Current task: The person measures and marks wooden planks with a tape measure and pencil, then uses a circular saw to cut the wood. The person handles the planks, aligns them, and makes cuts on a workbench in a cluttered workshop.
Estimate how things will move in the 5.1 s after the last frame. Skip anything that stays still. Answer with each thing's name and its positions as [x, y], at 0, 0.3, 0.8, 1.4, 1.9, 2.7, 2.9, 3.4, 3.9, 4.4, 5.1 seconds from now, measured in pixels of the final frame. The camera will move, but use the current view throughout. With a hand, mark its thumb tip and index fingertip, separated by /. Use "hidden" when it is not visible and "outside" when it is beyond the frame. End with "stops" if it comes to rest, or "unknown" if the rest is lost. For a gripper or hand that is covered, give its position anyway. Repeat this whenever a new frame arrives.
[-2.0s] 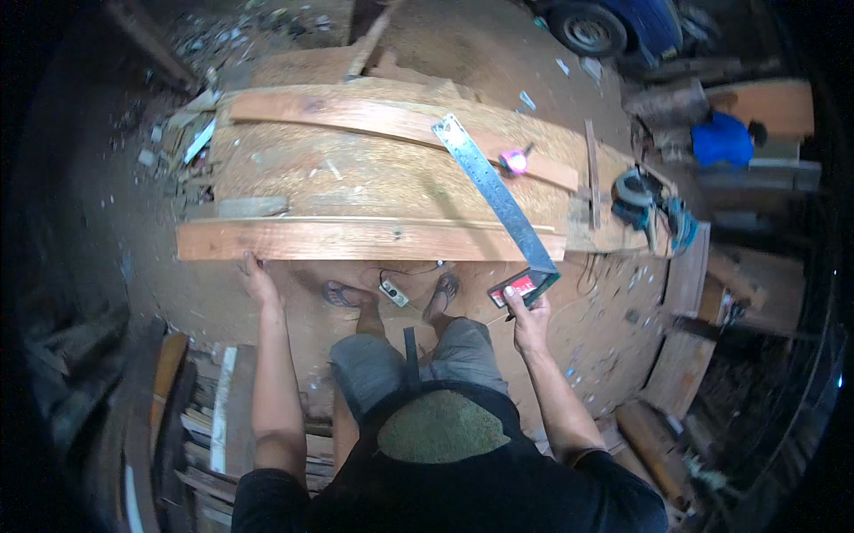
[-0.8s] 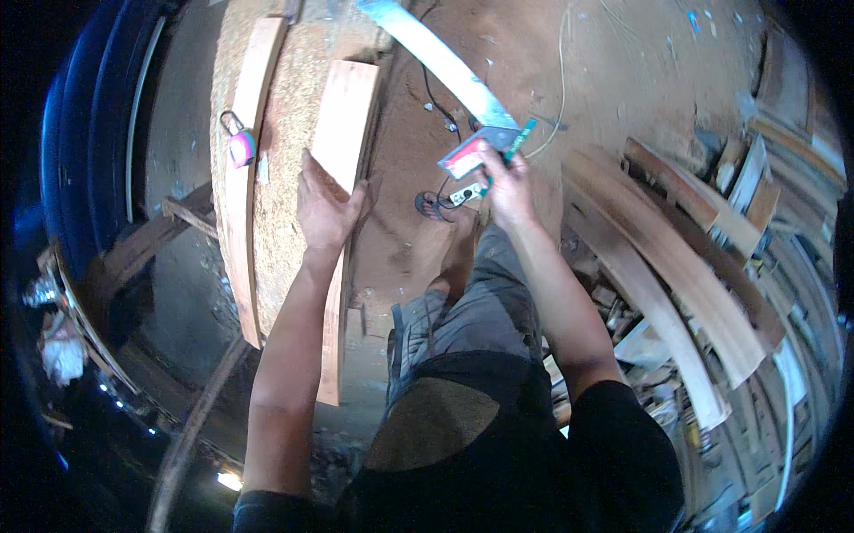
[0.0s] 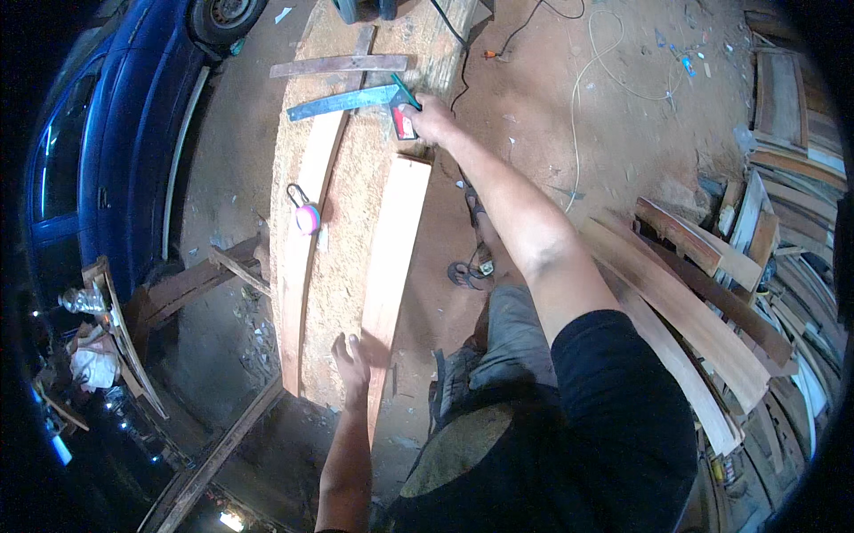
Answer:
green carpenter pencil: [407, 93] [466, 207] [423, 234] [418, 230] [412, 230] [399, 231] [402, 233] [409, 234] [412, 233] [411, 232] [411, 94]
wide pale wooden plank: [387, 286] [390, 282] [383, 285] [381, 279] [381, 278] [383, 281] [382, 284] [383, 282] [383, 282] [382, 280] [397, 251]
left hand: [352, 339]/[340, 335] [345, 267]/[355, 263] [365, 216]/[381, 220] [366, 216]/[385, 222] [366, 216]/[386, 222] [383, 210]/[394, 220] [382, 213]/[391, 220] [390, 214]/[386, 210] [376, 214]/[385, 218] [370, 212]/[384, 218] [390, 235]/[363, 220]
right hand: [403, 103]/[411, 104] [449, 197]/[443, 205] [413, 219]/[413, 221] [407, 221]/[410, 218] [401, 223]/[417, 216] [391, 227]/[420, 218] [394, 228]/[420, 219] [401, 226]/[421, 221] [401, 226]/[420, 218] [403, 227]/[420, 220] [397, 113]/[423, 107]

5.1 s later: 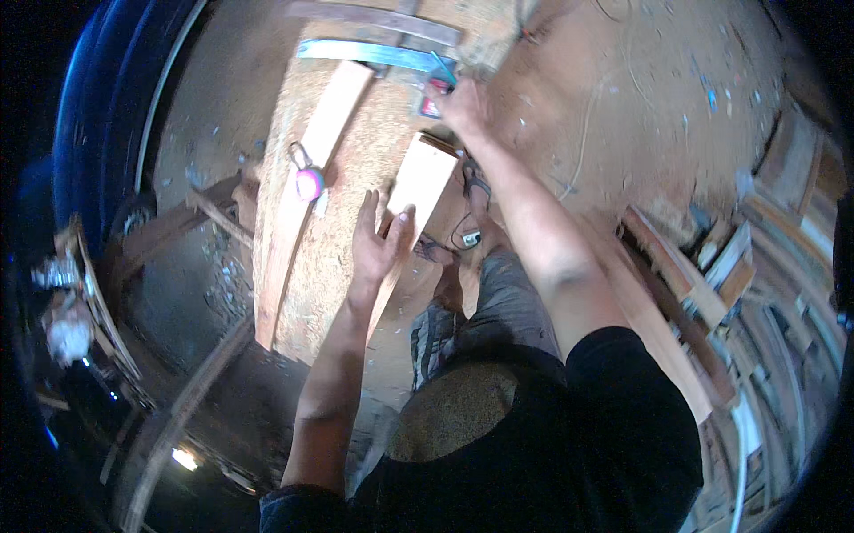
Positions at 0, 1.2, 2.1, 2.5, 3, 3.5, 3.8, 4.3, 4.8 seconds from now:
steel try square with red-labelled handle: [394, 57] [284, 392] [334, 383] [335, 383] [336, 385] [335, 389] [338, 387] [339, 390] [310, 418]
green carpenter pencil: [446, 71] [279, 395] [326, 393] [325, 394] [325, 397] [327, 400] [330, 399] [331, 400] [302, 413]
wide pale wooden plank: [400, 233] [375, 235] [344, 249] [342, 244] [349, 252] [347, 244] [352, 243] [358, 267] [384, 262]
left hand: [398, 219]/[370, 196] [331, 372]/[342, 358] [335, 386]/[346, 374] [334, 382]/[346, 371] [333, 388]/[334, 377] [335, 382]/[339, 368] [335, 382]/[339, 368] [339, 401]/[337, 391] [361, 400]/[363, 384]
right hand: [426, 89]/[454, 86] [293, 399]/[294, 393] [330, 395]/[323, 388] [330, 394]/[325, 389] [331, 398]/[326, 392] [333, 402]/[327, 396] [334, 400]/[329, 395] [337, 401]/[331, 394] [314, 418]/[308, 411]

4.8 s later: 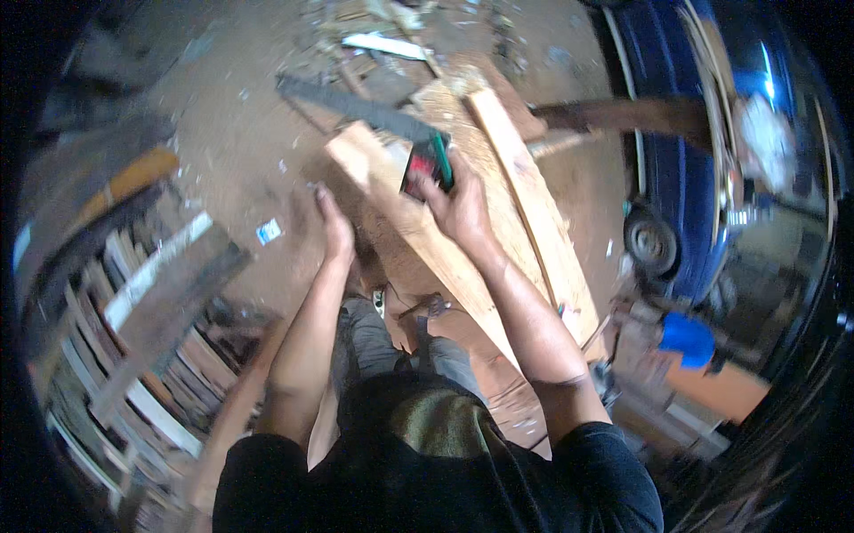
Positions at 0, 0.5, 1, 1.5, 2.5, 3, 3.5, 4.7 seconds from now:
steel try square with red-labelled handle: [380, 116] [546, 331] [532, 385] [516, 399] [499, 410] [484, 397] [513, 390] [530, 378]
green carpenter pencil: [442, 161] [532, 377] [500, 419] [484, 415] [488, 424] [516, 410] [549, 380] [552, 379]
pink tape measure: hidden [579, 327] [573, 324] [536, 290] [531, 300] stops
left hand: [321, 194]/[326, 186] [471, 299]/[470, 276] [552, 320]/[568, 308] [525, 289]/[543, 281] [483, 426]/[492, 411] [483, 401]/[480, 394] [509, 388]/[513, 382] [531, 377]/[536, 369]
right hand: [419, 177]/[431, 169] [527, 366]/[524, 365] [506, 407]/[502, 408] [494, 408]/[488, 405] [488, 420]/[482, 420] [525, 411]/[514, 401] [558, 378]/[557, 368] [560, 379]/[558, 368]

